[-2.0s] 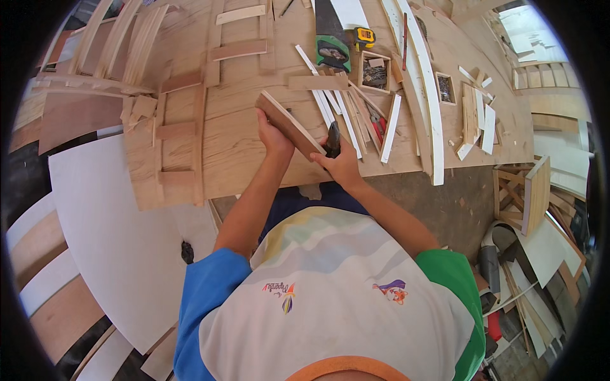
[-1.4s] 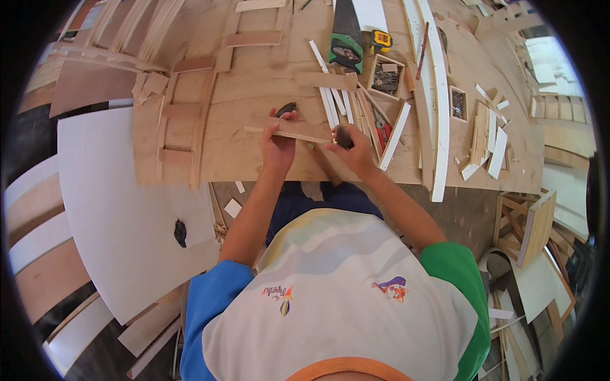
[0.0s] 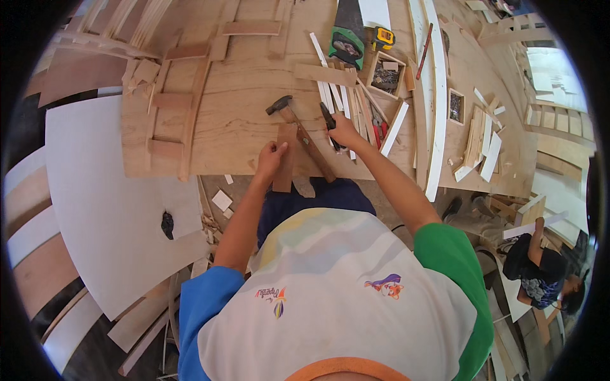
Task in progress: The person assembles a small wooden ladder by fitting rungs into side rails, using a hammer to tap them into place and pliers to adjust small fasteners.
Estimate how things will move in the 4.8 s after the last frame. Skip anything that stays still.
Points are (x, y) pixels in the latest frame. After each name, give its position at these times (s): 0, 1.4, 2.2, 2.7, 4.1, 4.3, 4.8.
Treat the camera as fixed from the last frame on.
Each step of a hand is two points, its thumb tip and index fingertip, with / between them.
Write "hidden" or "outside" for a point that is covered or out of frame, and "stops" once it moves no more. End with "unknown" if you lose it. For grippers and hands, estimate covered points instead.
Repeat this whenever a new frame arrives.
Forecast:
short brown plywood slat: (285, 157) (253, 175) (255, 173) (257, 173) (255, 178) stops
black pliers: (330, 126) (317, 122) stops
wooden-handled hammer: (303, 137) (263, 185) (260, 182) (255, 179) (254, 185) (253, 176) (271, 170)
left hand: (286, 145)/(283, 148) (250, 179)/(253, 181) (253, 177)/(253, 179) (253, 176)/(255, 178) (253, 180)/(256, 182) (252, 181)/(255, 183) (249, 182)/(250, 180)
right hand: (328, 129)/(327, 122) (268, 203)/(271, 194) (270, 201)/(278, 178) (267, 200)/(270, 174) (266, 205)/(269, 178) (261, 202)/(270, 173) (275, 187)/(280, 161)

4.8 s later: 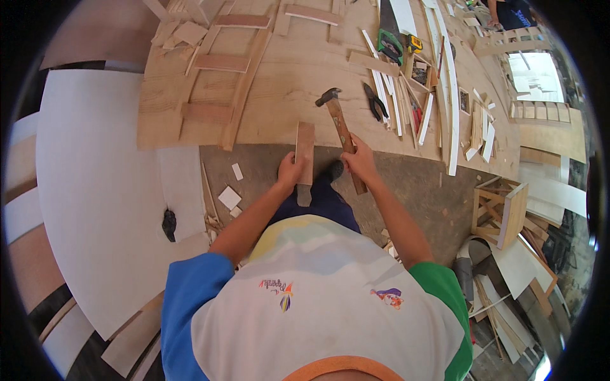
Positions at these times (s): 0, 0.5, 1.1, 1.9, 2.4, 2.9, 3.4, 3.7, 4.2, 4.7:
short brown plywood slat: (305, 153) (298, 137) (326, 98) (332, 84) (372, 71) (376, 77) (371, 84) (373, 89) (374, 92) (380, 90)
black pliers: (375, 102) (375, 102) (372, 101) (404, 82) (423, 97) (423, 98) (414, 108) (411, 114) (412, 116) (421, 118)
wooden-handled hammer: (344, 136) (337, 98) (338, 112) stops
left hand: (304, 155)/(300, 156) (302, 151)/(295, 141) (333, 118)/(316, 106) (337, 92)/(329, 82) (365, 84)/(367, 65) (368, 89)/(375, 70) (379, 91)/(375, 78) (382, 97)/(374, 86) (384, 98)/(372, 89) (390, 95)/(376, 90)
right hand: (344, 155)/(347, 131) (347, 124)/(341, 103) (371, 114)/(373, 110) (396, 102)/(383, 88) (413, 113)/(394, 109) (412, 110)/(399, 113) (399, 122)/(387, 114) (391, 124)/(384, 124) (390, 126)/(386, 126) (400, 125)/(394, 123)

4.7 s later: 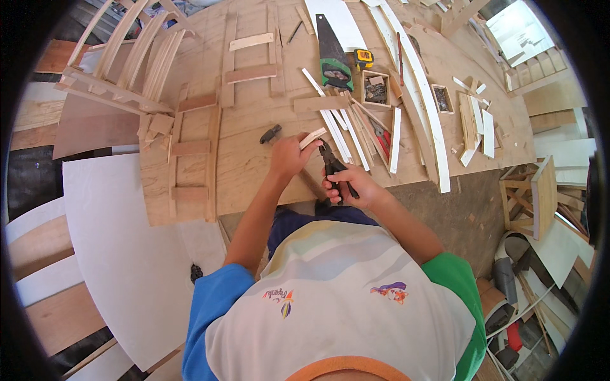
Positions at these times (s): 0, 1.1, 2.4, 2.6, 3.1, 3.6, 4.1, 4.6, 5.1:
short brown plywood slat: (312, 140) (311, 135) (299, 122) (299, 126) (279, 126) (263, 144) (292, 161) (322, 158) (355, 146)
black pliers: (335, 170) (335, 161) (321, 151) (321, 156) (323, 162) (353, 150) (361, 171) (386, 127) (383, 112)
left hand: (321, 143)/(311, 139) (316, 140)/(308, 123) (303, 127)/(291, 124) (304, 132)/(291, 125) (268, 126)/(261, 123) (267, 125)/(268, 132) (304, 145)/(304, 150) (333, 141)/(332, 147) (361, 131)/(360, 134)
right hand: (330, 177)/(326, 175) (335, 171)/(327, 168) (318, 167)/(314, 159) (320, 170)/(313, 162) (319, 188)/(315, 180) (351, 165)/(344, 156) (354, 182)/(350, 173) (382, 132)/(376, 127) (385, 114)/(373, 109)

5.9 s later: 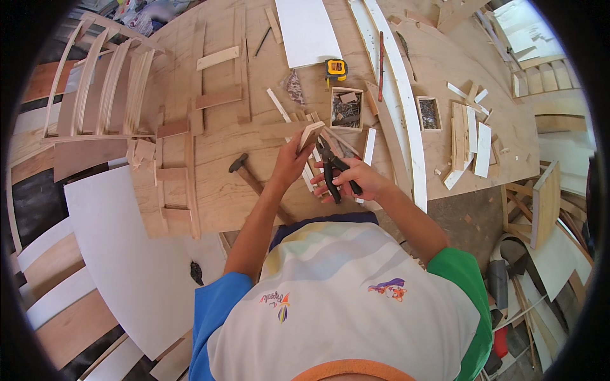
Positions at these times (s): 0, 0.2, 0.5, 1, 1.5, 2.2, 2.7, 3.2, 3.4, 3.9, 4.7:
short brown plywood slat: (309, 138) (303, 145) (297, 156) (280, 167) (271, 174) (260, 176) (254, 180) (243, 175) (239, 169) (248, 172) (181, 178)
black pliers: (333, 166) (325, 176) (313, 190) (294, 202) (285, 211) (272, 209) (265, 215) (254, 210) (250, 204) (259, 209) (296, 221)
left hand: (311, 146)/(308, 131) (306, 155)/(303, 138) (299, 167)/(296, 148) (282, 175)/(282, 159) (271, 178)/(273, 173) (259, 178)/(261, 181) (253, 186)/(256, 176) (245, 183)/(235, 183) (242, 179)/(232, 181) (250, 179)/(238, 181) (177, 172)/(183, 173)
right hand: (338, 182)/(318, 167) (329, 192)/(310, 177) (317, 207)/(300, 191) (293, 208)/(290, 209) (288, 229)/(280, 220) (278, 227)/(269, 215) (273, 230)/(263, 220) (262, 226)/(251, 215) (257, 223)/(247, 210) (266, 226)/(254, 213) (297, 250)/(287, 233)

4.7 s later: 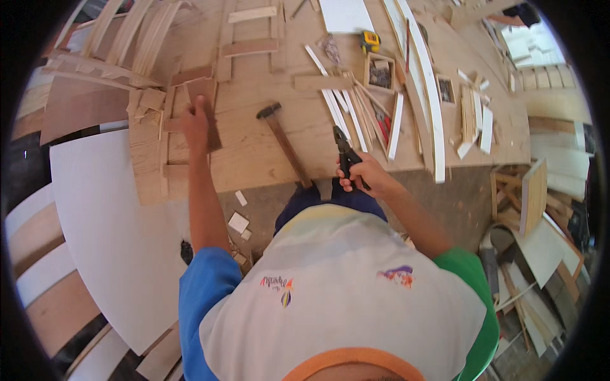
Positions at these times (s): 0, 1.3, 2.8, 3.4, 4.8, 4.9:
short brown plywood slat: (204, 115) (314, 131) (322, 98) (306, 140) (304, 157) (308, 156)
black pliers: (348, 155) (381, 100) (371, 106) (378, 140) (335, 117) (337, 117)
left hand: (203, 106)/(205, 113) (314, 116)/(313, 124) (328, 104)/(314, 91) (263, 147)/(299, 114) (302, 159)/(303, 142) (306, 150)/(307, 137)
right hand: (348, 187)/(336, 170) (384, 109)/(371, 101) (357, 117)/(360, 106) (350, 143)/(364, 133) (316, 125)/(323, 115) (317, 125)/(325, 115)

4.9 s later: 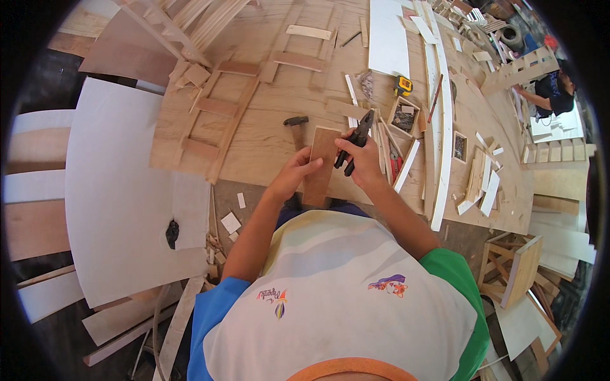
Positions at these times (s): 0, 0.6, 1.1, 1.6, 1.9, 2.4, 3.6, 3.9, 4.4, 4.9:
short brown plywood slat: (321, 167) (291, 159) (281, 167) (304, 159) (306, 155) (323, 160) (323, 146) (294, 126) (295, 149) (296, 150)
black pliers: (357, 140) (360, 134) (356, 150) (348, 156) (342, 154) (357, 148) (355, 126) (347, 137) (326, 142) (320, 149)
left hand: (322, 160)/(326, 150) (273, 131)/(285, 137) (260, 141)/(272, 146) (291, 140)/(291, 135) (300, 139)/(292, 125) (318, 172)/(318, 165) (318, 163)/(325, 149) (296, 136)/(295, 112) (262, 137)/(286, 105) (271, 130)/(297, 111)
right hand: (338, 142)/(347, 136) (344, 136)/(350, 133) (343, 155)/(348, 150) (334, 162)/(339, 158) (327, 161)/(333, 156) (329, 156)/(341, 146) (330, 139)/(340, 128) (324, 148)/(334, 140) (315, 152)/(315, 147) (312, 163)/(319, 159)

